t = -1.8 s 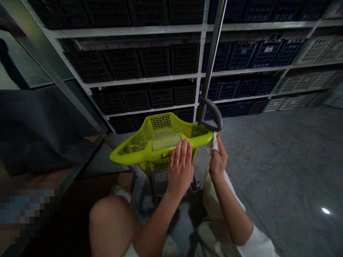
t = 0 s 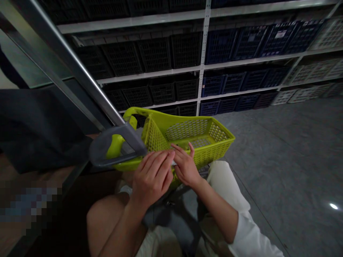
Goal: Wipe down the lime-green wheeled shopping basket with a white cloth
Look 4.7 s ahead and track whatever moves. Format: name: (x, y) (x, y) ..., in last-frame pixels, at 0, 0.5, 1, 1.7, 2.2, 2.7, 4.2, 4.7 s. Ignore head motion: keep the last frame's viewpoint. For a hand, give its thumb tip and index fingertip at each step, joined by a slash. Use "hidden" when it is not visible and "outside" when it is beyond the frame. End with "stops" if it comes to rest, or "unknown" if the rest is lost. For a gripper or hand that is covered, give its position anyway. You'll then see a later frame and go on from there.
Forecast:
white cloth: (174, 162) (201, 152) (183, 149) (197, 151) (156, 152) (195, 149) (162, 153) (194, 150)
left hand: (166, 171)/(174, 156) (163, 161)/(165, 150) (149, 153)/(152, 139) (155, 159)/(152, 144) (153, 158)/(152, 143) (160, 160)/(155, 145) (156, 162)/(152, 147) (158, 162)/(152, 146)
right hand: (175, 164)/(163, 153) (203, 157)/(196, 146) (188, 154)/(179, 144) (201, 155)/(192, 147) (158, 156)/(150, 146) (199, 153)/(192, 145) (168, 160)/(159, 148) (196, 158)/(192, 145)

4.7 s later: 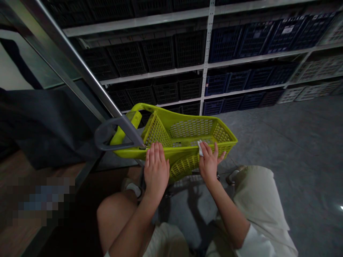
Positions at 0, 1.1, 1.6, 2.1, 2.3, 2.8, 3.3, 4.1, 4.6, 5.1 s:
white cloth: (200, 148) (171, 151) (173, 150) (198, 148) (182, 150) (198, 149) (166, 152) (170, 150) (189, 150) (195, 150)
right hand: (203, 155)/(198, 142) (177, 159)/(169, 146) (179, 157)/(172, 145) (203, 156)/(196, 143) (186, 156)/(179, 144) (205, 158)/(198, 143) (173, 159)/(163, 146) (178, 160)/(167, 147) (193, 156)/(186, 144) (201, 157)/(194, 145)

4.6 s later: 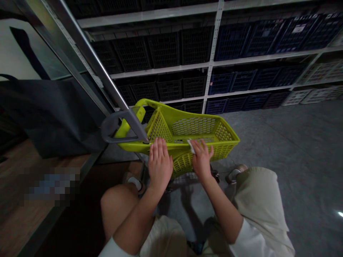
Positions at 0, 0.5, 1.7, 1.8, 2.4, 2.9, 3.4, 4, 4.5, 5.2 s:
white cloth: (191, 146) (198, 146) (168, 149) (175, 147) (168, 148) (189, 147) (194, 147) (177, 148) (187, 147) (199, 147)
right hand: (195, 153)/(189, 141) (204, 154)/(197, 142) (172, 154)/(164, 142) (181, 155)/(173, 142) (173, 155)/(164, 142) (192, 153)/(188, 140) (201, 154)/(194, 141) (184, 156)/(175, 143) (190, 154)/(184, 141) (202, 153)/(196, 141)

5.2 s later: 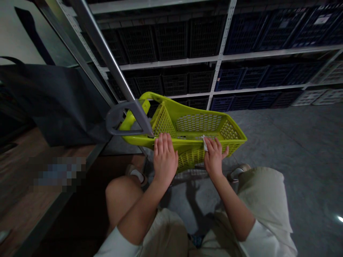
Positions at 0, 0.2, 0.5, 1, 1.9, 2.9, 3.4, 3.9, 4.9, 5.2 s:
white cloth: (205, 143) (177, 142) (189, 143) (178, 143) (175, 143) (204, 143) (176, 143) (193, 142) (176, 144) (211, 143)
right hand: (208, 150)/(202, 137) (183, 152)/(176, 138) (197, 153)/(189, 139) (184, 150)/(176, 137) (181, 150)/(171, 136) (210, 151)/(202, 138) (181, 150)/(171, 136) (198, 151)/(191, 136) (182, 151)/(171, 137) (215, 151)/(209, 138)

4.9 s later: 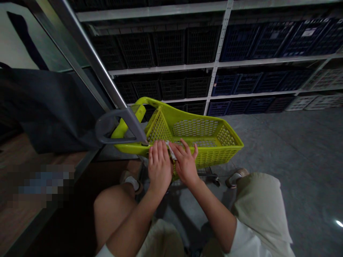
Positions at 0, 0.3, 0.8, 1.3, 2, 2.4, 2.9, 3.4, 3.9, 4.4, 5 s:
lime-green wheeled shopping basket: (176, 136) (175, 137) (177, 136) (176, 136) (176, 137) (175, 137) (176, 136) (177, 137) (177, 137) (175, 140) (172, 144)
white cloth: (171, 151) (207, 150) (179, 150) (174, 150) (174, 150) (201, 150) (172, 150) (186, 150) (209, 150) (203, 157) (211, 158)
left hand: (168, 156)/(163, 141) (170, 156)/(164, 140) (170, 157)/(164, 141) (169, 156)/(164, 141) (168, 156)/(163, 141) (171, 157)/(164, 141) (168, 156)/(163, 141) (171, 156)/(164, 141) (171, 156)/(164, 140) (194, 163)/(201, 147) (194, 167)/(199, 150)
right hand: (178, 158)/(167, 143) (212, 158)/(205, 144) (187, 160)/(177, 144) (181, 159)/(173, 144) (182, 158)/(174, 143) (208, 160)/(200, 145) (178, 159)/(170, 144) (192, 159)/(184, 144) (215, 159)/(207, 145) (209, 164)/(202, 150) (217, 168)/(211, 152)

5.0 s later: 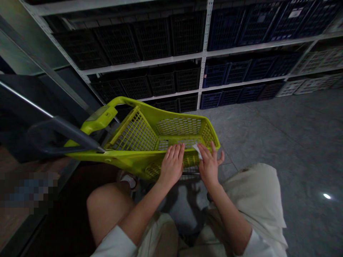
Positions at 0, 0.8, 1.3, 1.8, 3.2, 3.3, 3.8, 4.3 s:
white cloth: (198, 151) (183, 156) (188, 153) (213, 151) (211, 151) (199, 152) (208, 151) (184, 155)
right hand: (204, 159)/(197, 145) (188, 163)/(179, 148) (197, 162)/(189, 147) (217, 158)/(211, 146) (215, 159)/(209, 146) (203, 160)/(197, 146) (214, 159)/(207, 146) (191, 162)/(181, 149)

